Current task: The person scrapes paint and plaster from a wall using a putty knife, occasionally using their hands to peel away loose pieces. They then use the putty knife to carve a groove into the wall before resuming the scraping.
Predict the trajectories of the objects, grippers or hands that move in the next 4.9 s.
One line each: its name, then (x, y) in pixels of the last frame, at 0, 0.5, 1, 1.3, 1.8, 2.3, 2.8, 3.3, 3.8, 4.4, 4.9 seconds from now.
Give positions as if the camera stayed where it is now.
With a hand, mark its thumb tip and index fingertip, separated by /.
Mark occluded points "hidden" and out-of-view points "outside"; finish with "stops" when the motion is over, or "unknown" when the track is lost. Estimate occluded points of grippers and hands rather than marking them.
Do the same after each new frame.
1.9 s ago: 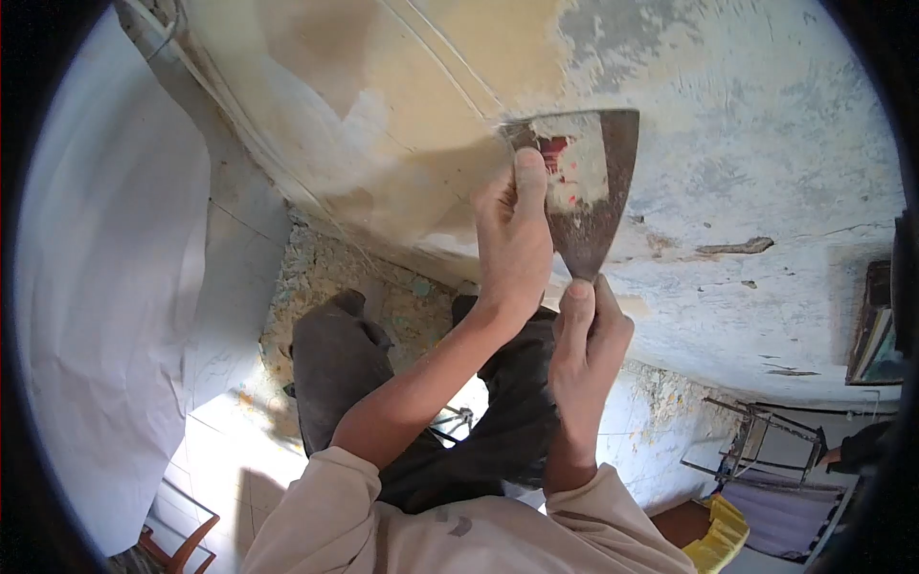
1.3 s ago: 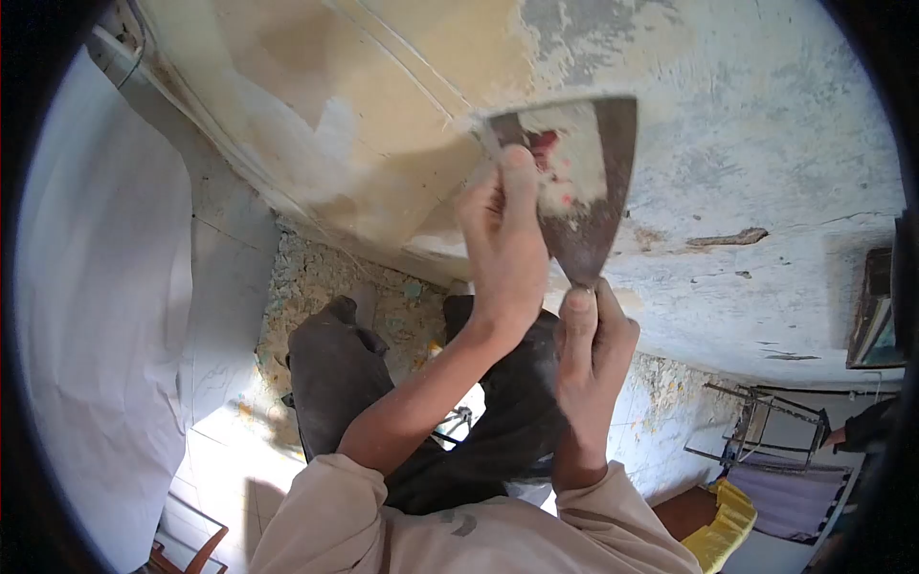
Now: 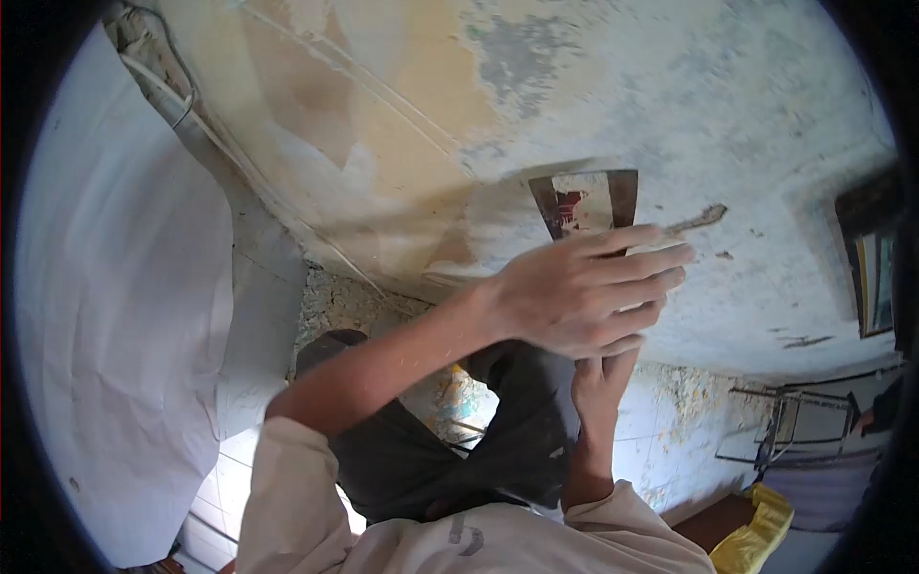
metal putty knife with wooden handle: (589, 218) (531, 134) (542, 146) (528, 140) (531, 141) (517, 162) (529, 167) (523, 168) (515, 149) (488, 116) (474, 97)
left hand: (630, 328)/(635, 298) (580, 235)/(555, 218) (588, 259)/(557, 237) (578, 253)/(547, 234) (577, 253)/(550, 232) (559, 259)/(532, 243) (541, 261)/(531, 249) (533, 256)/(511, 243) (529, 243)/(509, 234) (512, 225)/(489, 212) (510, 205)/(488, 194)
right hand: (593, 323)/(588, 329) (555, 267)/(554, 294) (556, 281)/(549, 312) (547, 278)/(544, 305) (545, 268)/(542, 304) (530, 290)/(532, 312) (526, 292)/(525, 318) (514, 283)/(510, 300) (511, 278)/(510, 305) (492, 260)/(488, 289) (487, 239)/(485, 266)

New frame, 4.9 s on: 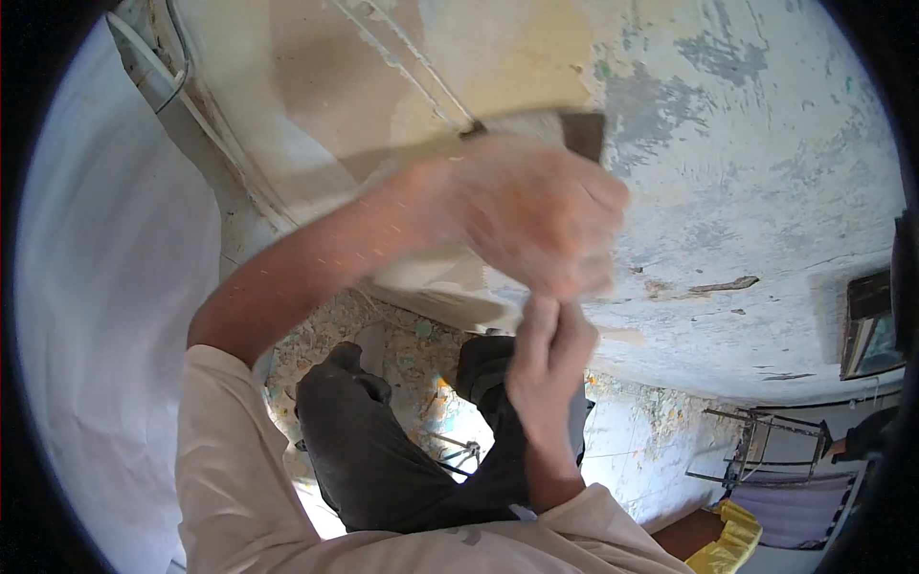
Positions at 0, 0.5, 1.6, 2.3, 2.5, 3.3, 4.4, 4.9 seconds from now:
metal putty knife with wooden handle: (546, 131) (567, 246) (558, 154) (510, 63) (519, 88) (637, 422) hidden hidden
left hand: (573, 267)/(556, 255) (596, 352)/(584, 345) (583, 291)/(560, 279) (583, 230)/(544, 212) (580, 237)/(542, 224) (261, 382)/(257, 367) (350, 345)/(348, 353) (456, 335)/(446, 337)
right hand: (539, 297)/(526, 321) (559, 372)/(543, 392) (537, 316)/(525, 337) (532, 270)/(512, 300) (520, 280)/(502, 310) (607, 456)/(600, 468) (531, 426)/(527, 440) (521, 465)/(515, 475)

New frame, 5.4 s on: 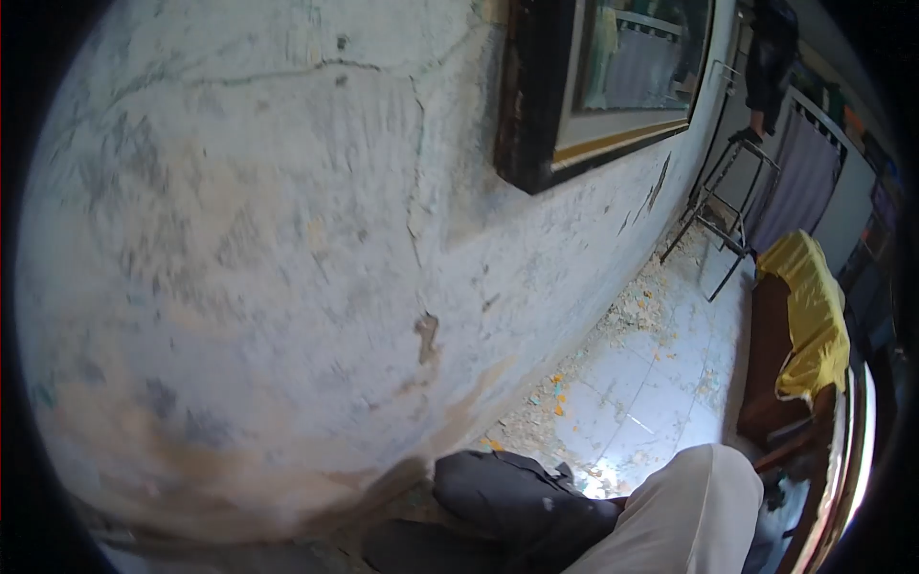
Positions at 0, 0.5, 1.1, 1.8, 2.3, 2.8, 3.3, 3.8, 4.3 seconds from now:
metal putty knife with wooden handle: hidden (548, 468) (544, 457) (539, 420) (492, 497) (383, 462) (359, 463) (366, 467) (331, 472)
left hand: (392, 492)/(396, 497) (377, 429)/(378, 438) (404, 506)/(407, 513) outside (446, 507)/(455, 500) (331, 468)/(345, 451) (310, 471)/(339, 461) (316, 473)/(351, 472) (281, 481)/(315, 478)
right hand: (561, 488)/(569, 496) (534, 479)/(543, 489) (547, 486)/(549, 487) (560, 457)/(553, 462) (527, 516)/(522, 518) (434, 489)/(438, 504) (400, 490)/(406, 500) (409, 497)/(417, 510) (372, 506)/(383, 516)

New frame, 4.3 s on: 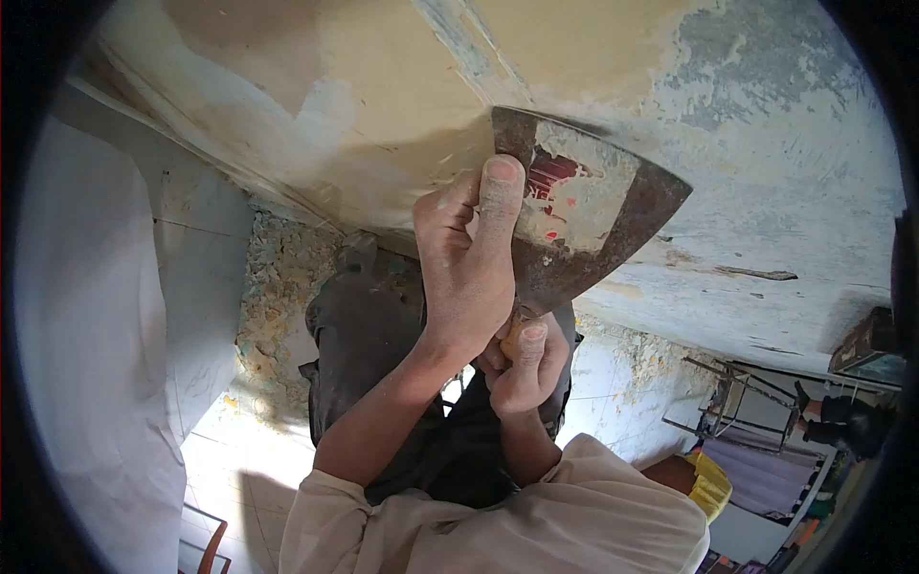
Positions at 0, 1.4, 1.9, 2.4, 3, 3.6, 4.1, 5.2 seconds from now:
metal putty knife with wooden handle: (566, 237) (571, 252) (571, 245) (566, 229) (565, 249) (530, 221) (607, 336) (739, 516)
left hand: (500, 164)/(533, 215) (513, 175)/(533, 225) (514, 168)/(545, 227) (509, 147)/(550, 182) (503, 135)/(553, 190) (447, 107)/(488, 143) unknown
right hand: (540, 323)/(496, 328) (545, 339)/(506, 339) (553, 344)/(512, 349) (556, 324)/(514, 339) (548, 333)/(505, 352) (528, 316)/(482, 337) (591, 414)/(544, 408) (749, 483)/(761, 530)

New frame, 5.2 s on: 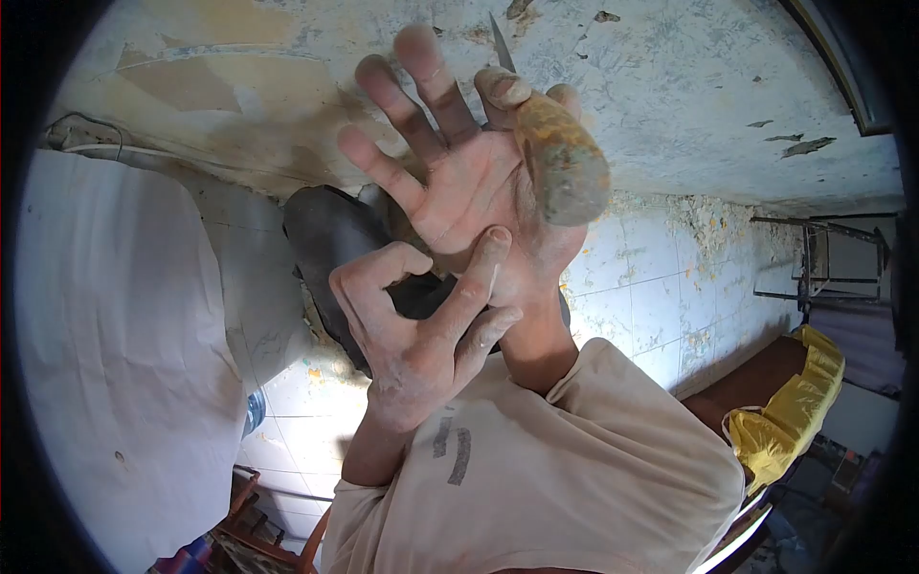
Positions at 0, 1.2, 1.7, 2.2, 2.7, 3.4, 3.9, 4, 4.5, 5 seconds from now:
metal putty knife with wooden handle: (531, 108) (574, 126) (452, 204) (273, 195) (270, 160) (311, 95) (257, 46) (230, 40) hidden hidden
left hand: (510, 301)/(491, 240) (533, 259)/(530, 217) (471, 230)/(479, 225) (278, 216)/(309, 218) (269, 190)/(292, 196) (356, 149)/(363, 143) (304, 77)/(279, 70) (291, 63)/(274, 56) (199, 159)/(205, 151) (465, 146)/(460, 140)
right hand: (570, 92)/(503, 67) (601, 126)/(547, 123) (470, 263)/(479, 249) (630, 237)/(633, 220) (606, 218)/(588, 195) (382, 158)/(390, 143) (176, 4)/outside unknown

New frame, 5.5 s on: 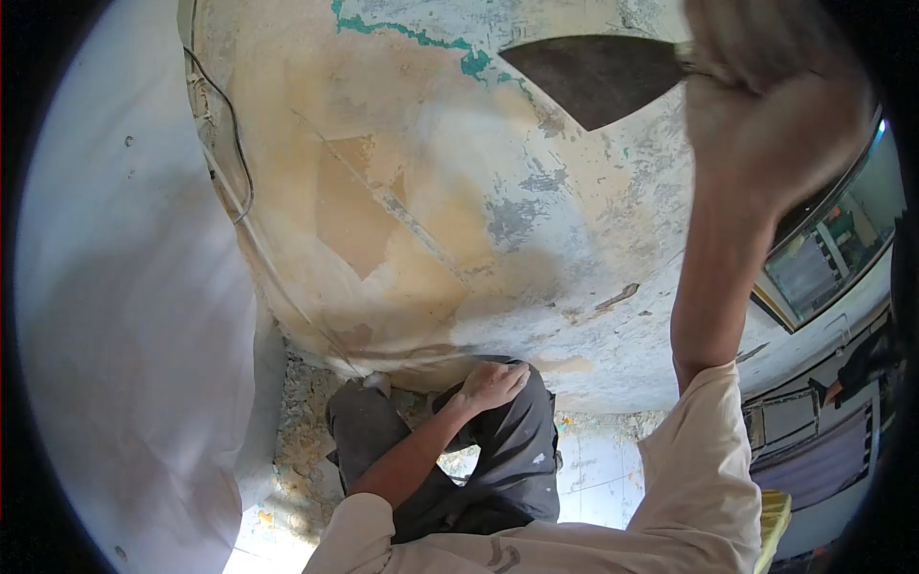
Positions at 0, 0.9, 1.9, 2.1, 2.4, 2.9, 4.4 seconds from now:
metal putty knife with wooden handle: (615, 76) (652, 93) (650, 123) (563, 149) (613, 128) (564, 65) (530, 103)
left hand: (527, 376)/(522, 370) (526, 372)/(522, 365) (528, 373)/(522, 369) (527, 373)/(522, 370) (529, 375)/(524, 372) (707, 52)/outside (693, 85)/(648, 14)

